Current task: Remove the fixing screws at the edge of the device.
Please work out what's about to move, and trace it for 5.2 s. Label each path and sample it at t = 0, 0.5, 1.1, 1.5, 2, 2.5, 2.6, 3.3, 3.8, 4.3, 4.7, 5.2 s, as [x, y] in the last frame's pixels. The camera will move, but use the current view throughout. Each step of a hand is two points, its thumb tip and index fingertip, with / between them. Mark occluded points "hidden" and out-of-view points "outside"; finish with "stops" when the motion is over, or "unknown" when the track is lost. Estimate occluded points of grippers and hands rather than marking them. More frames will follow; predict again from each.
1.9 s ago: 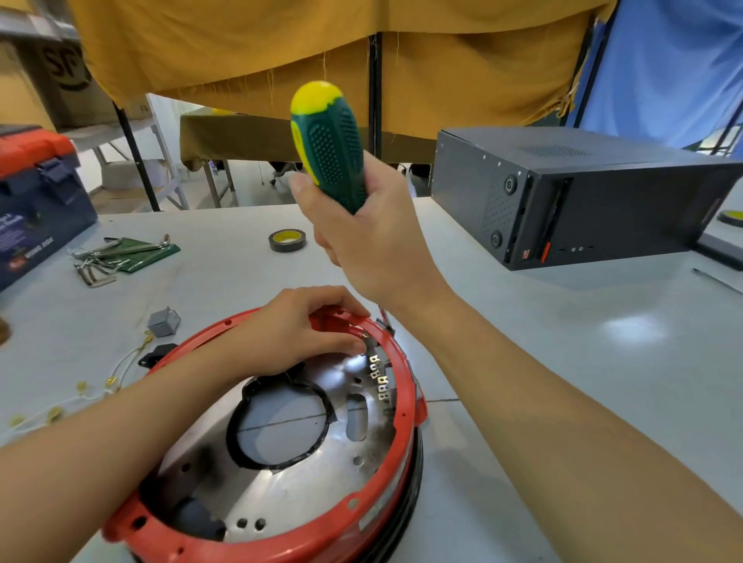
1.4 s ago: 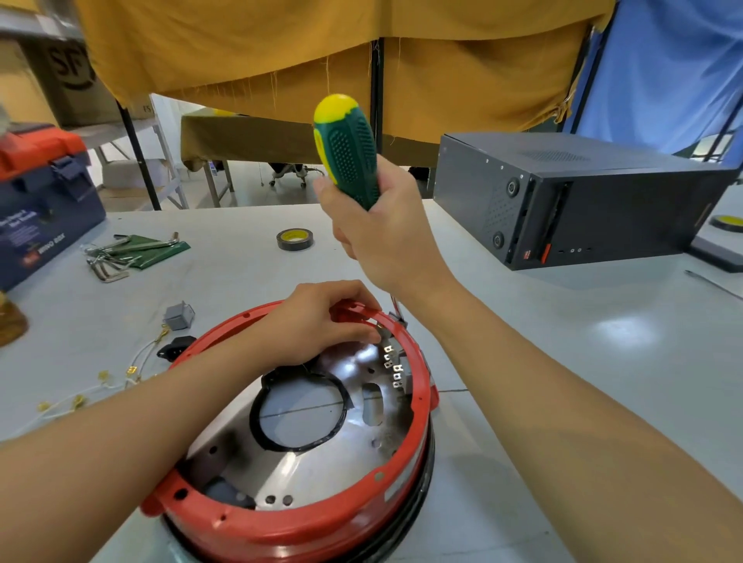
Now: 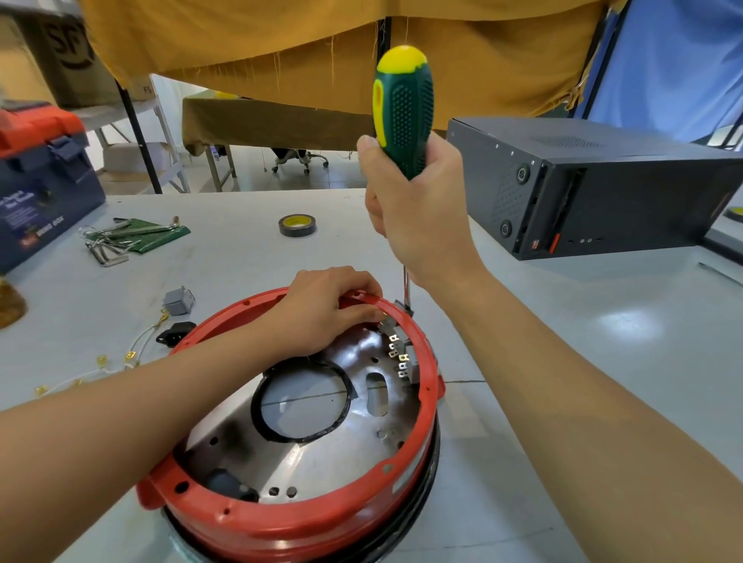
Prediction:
green and yellow screwdriver: [404, 163] [420, 157] [413, 156] [419, 157] [421, 157] [424, 157] [424, 157] [423, 159] [411, 195] [490, 183] [536, 222] [579, 231]
round red cooker base: [297, 423] [297, 422] [296, 424] [296, 424] [296, 425] [297, 422] [297, 423] [298, 424] [281, 425] [278, 429] [286, 419] [286, 419]
small gray push switch: [395, 316] [391, 317] [390, 318] [392, 315] [390, 317] [392, 315] [392, 314] [392, 314] [397, 340] [445, 344] [460, 343] [441, 291]
left hand: [383, 303]/[382, 294] [381, 320]/[385, 304] [382, 319]/[386, 300] [383, 315]/[385, 297] [387, 334]/[388, 303] [388, 327]/[381, 313] [389, 328]/[378, 313] [393, 328]/[376, 310] [385, 317]/[372, 313] [382, 290]/[396, 295] [452, 346]/[453, 319] [437, 301]/[438, 283]
right hand: [360, 145]/[376, 153] [369, 139]/[391, 156] [362, 142]/[384, 159] [364, 140]/[389, 157] [367, 140]/[393, 158] [368, 137]/[394, 157] [368, 136]/[390, 155] [366, 140]/[391, 158] [366, 170]/[389, 187] [443, 157]/[465, 179] [511, 173]/[517, 213] [584, 179]/[570, 219]

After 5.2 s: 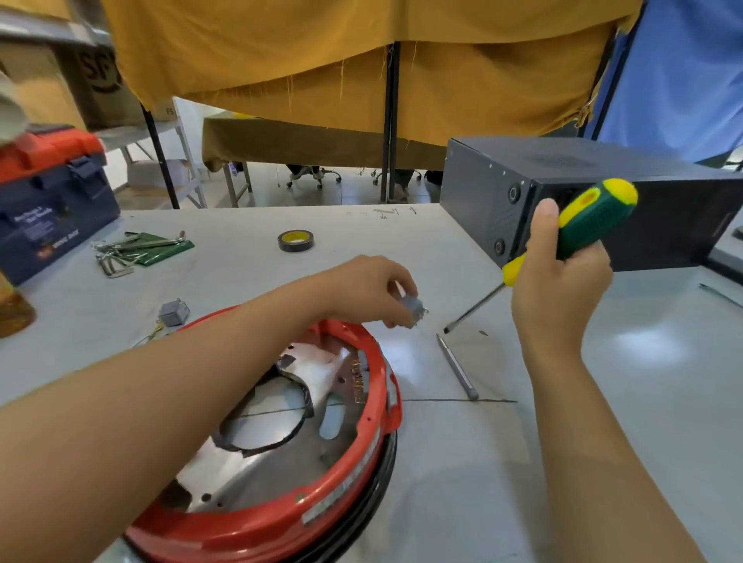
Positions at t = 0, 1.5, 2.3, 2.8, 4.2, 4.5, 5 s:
green and yellow screwdriver: [546, 252] [437, 271] [494, 227] [492, 202] [346, 189] [314, 209] [328, 200]
small gray push switch: [411, 309] hidden [135, 317] stops
small gray push switch: [362, 367] [362, 367] [362, 367] [362, 367] [377, 352] stops
left hand: [415, 318]/[418, 300] [215, 288]/[223, 268] [361, 341]/[379, 324] [364, 340]/[383, 322] [368, 338]/[379, 317] [371, 335]/[378, 328] [368, 340]/[381, 314]
right hand: [549, 202]/[536, 240] [428, 235]/[415, 263] [490, 175]/[475, 216] [474, 143]/[467, 192] [303, 166]/[312, 181] [273, 188]/[281, 202] [283, 187]/[288, 199]

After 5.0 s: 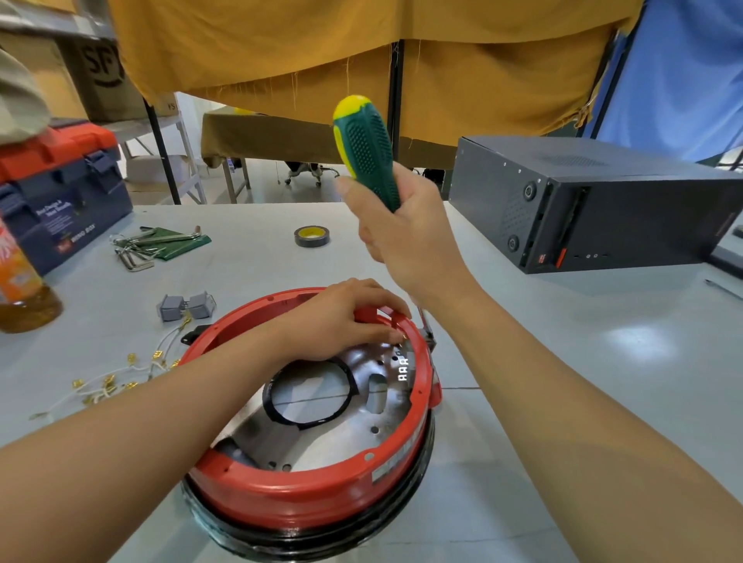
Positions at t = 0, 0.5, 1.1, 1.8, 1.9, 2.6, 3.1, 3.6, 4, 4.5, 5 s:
green and yellow screwdriver: [382, 195] [404, 185] [399, 186] [420, 180] [416, 181] [418, 179] [421, 180] [425, 179] [427, 180] [426, 221] [504, 212]
left hand: [404, 330]/[414, 306] [403, 336]/[413, 310] [405, 332]/[409, 312] [400, 343]/[411, 322] [400, 343]/[411, 324] [404, 342]/[397, 326] [403, 350]/[420, 321] [410, 346]/[410, 323] [415, 345]/[415, 319] [405, 333]/[396, 331] [397, 325]/[425, 322]
right hand: [338, 182]/[347, 193] [360, 172]/[380, 189] [360, 166]/[372, 183] [379, 158]/[395, 179] [375, 159]/[390, 178] [375, 159]/[393, 180] [378, 160]/[395, 181] [382, 158]/[399, 182] [386, 160]/[401, 179] [388, 191]/[403, 215] [468, 184]/[478, 207]

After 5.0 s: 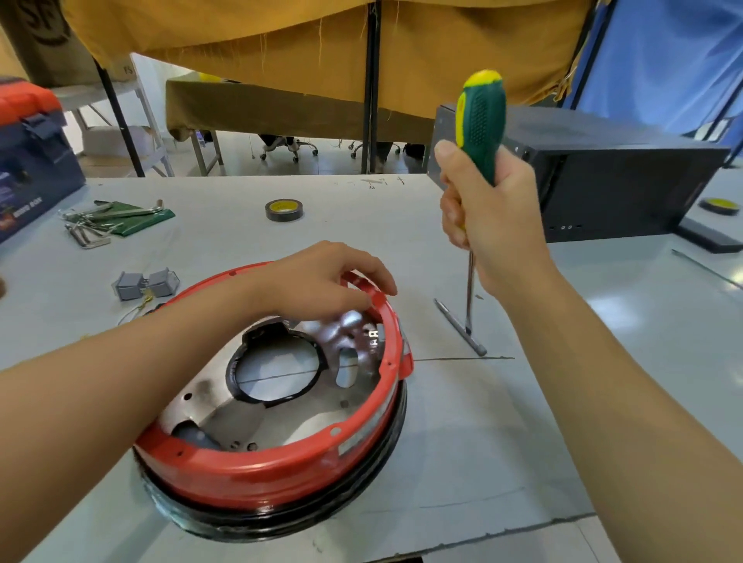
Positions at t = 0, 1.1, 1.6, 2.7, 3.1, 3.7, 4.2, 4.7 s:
green and yellow screwdriver: [477, 174] [510, 291] [418, 223] [341, 257] [345, 240] [455, 178] [467, 141] [464, 145]
round red cooker base: [272, 395] [276, 395] [278, 396] [291, 383] [280, 387] [280, 391] [279, 383] [277, 383]
small gray push switch: hidden hidden [388, 262] [87, 292] [90, 299] [102, 294] stops
left hand: [370, 298]/[398, 294] [406, 313]/[406, 292] [401, 277]/[397, 227] [121, 300]/[94, 290] [133, 266]/[102, 250] [384, 317]/[400, 282] [377, 294]/[380, 271] [378, 294]/[381, 269]
right hand: [439, 144]/[450, 169] [502, 320]/[507, 310] [367, 233]/[384, 235] [300, 267]/[318, 267] [301, 249]/[337, 260] [420, 128]/[428, 169] [455, 82]/[446, 114] [453, 92]/[445, 121]

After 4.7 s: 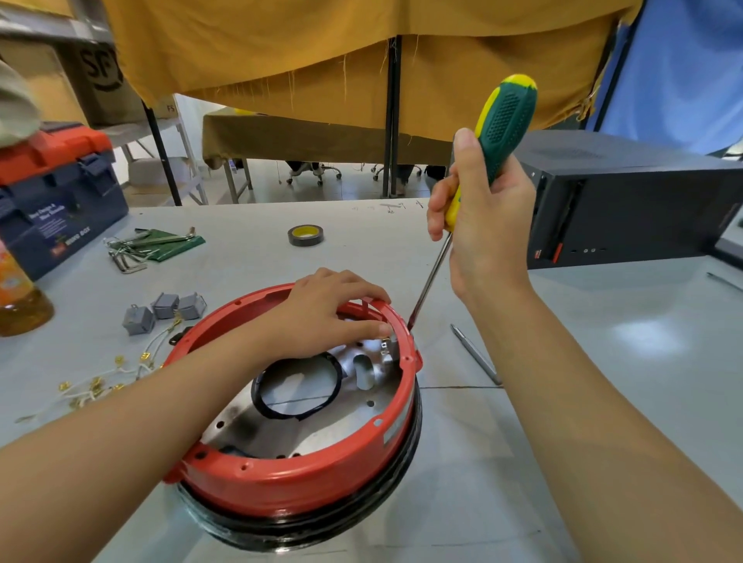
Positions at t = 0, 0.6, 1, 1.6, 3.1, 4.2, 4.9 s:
green and yellow screwdriver: [472, 180] [445, 175] [398, 169] [362, 180] [360, 183] [349, 192] [360, 191]
left hand: [392, 321]/[396, 295] [392, 320]/[394, 298] [396, 321]/[403, 306] [390, 333]/[405, 297] [394, 325]/[407, 311] stops
right hand: [460, 131]/[453, 158] [419, 136]/[420, 153] [364, 144]/[370, 157] [323, 167]/[329, 179] [323, 170]/[331, 182] [310, 175]/[312, 180] [322, 169]/[329, 182]

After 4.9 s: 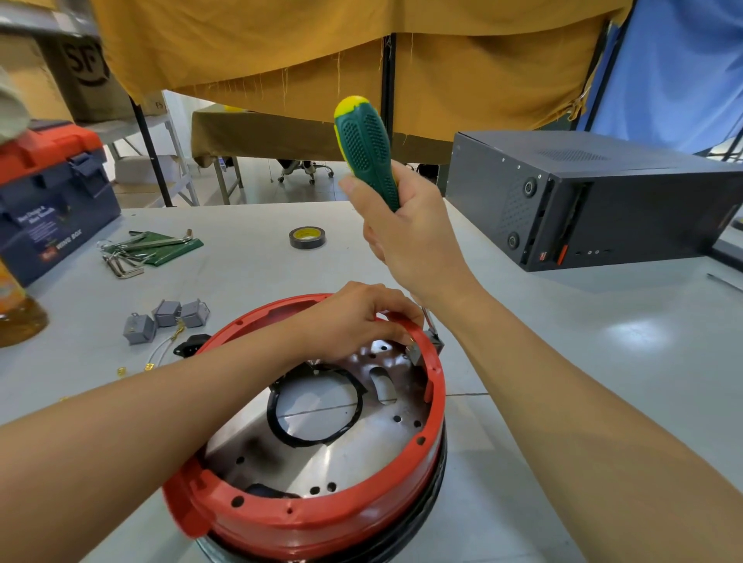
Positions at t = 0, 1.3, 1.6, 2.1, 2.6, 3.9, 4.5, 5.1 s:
green and yellow screwdriver: [382, 197] [387, 190] [384, 190] [388, 188] [381, 191] [458, 195] [541, 222] [470, 367]
small gray push switch: [423, 348] [424, 347] [424, 347] [424, 347] [423, 345] [446, 349] [406, 287] [363, 311]
left hand: [411, 329]/[423, 320] [407, 343]/[418, 323] [408, 342]/[420, 321] [425, 363]/[419, 329] [430, 364]/[426, 327] [456, 335]/[445, 327] [404, 270]/[402, 267] [356, 317]/[370, 303]
right hand: [342, 174]/[350, 188] [347, 174]/[358, 188] [343, 175]/[354, 189] [349, 172]/[362, 188] [341, 179]/[352, 193] [421, 165]/[436, 191] [532, 187]/[523, 216] [462, 383]/[437, 349]

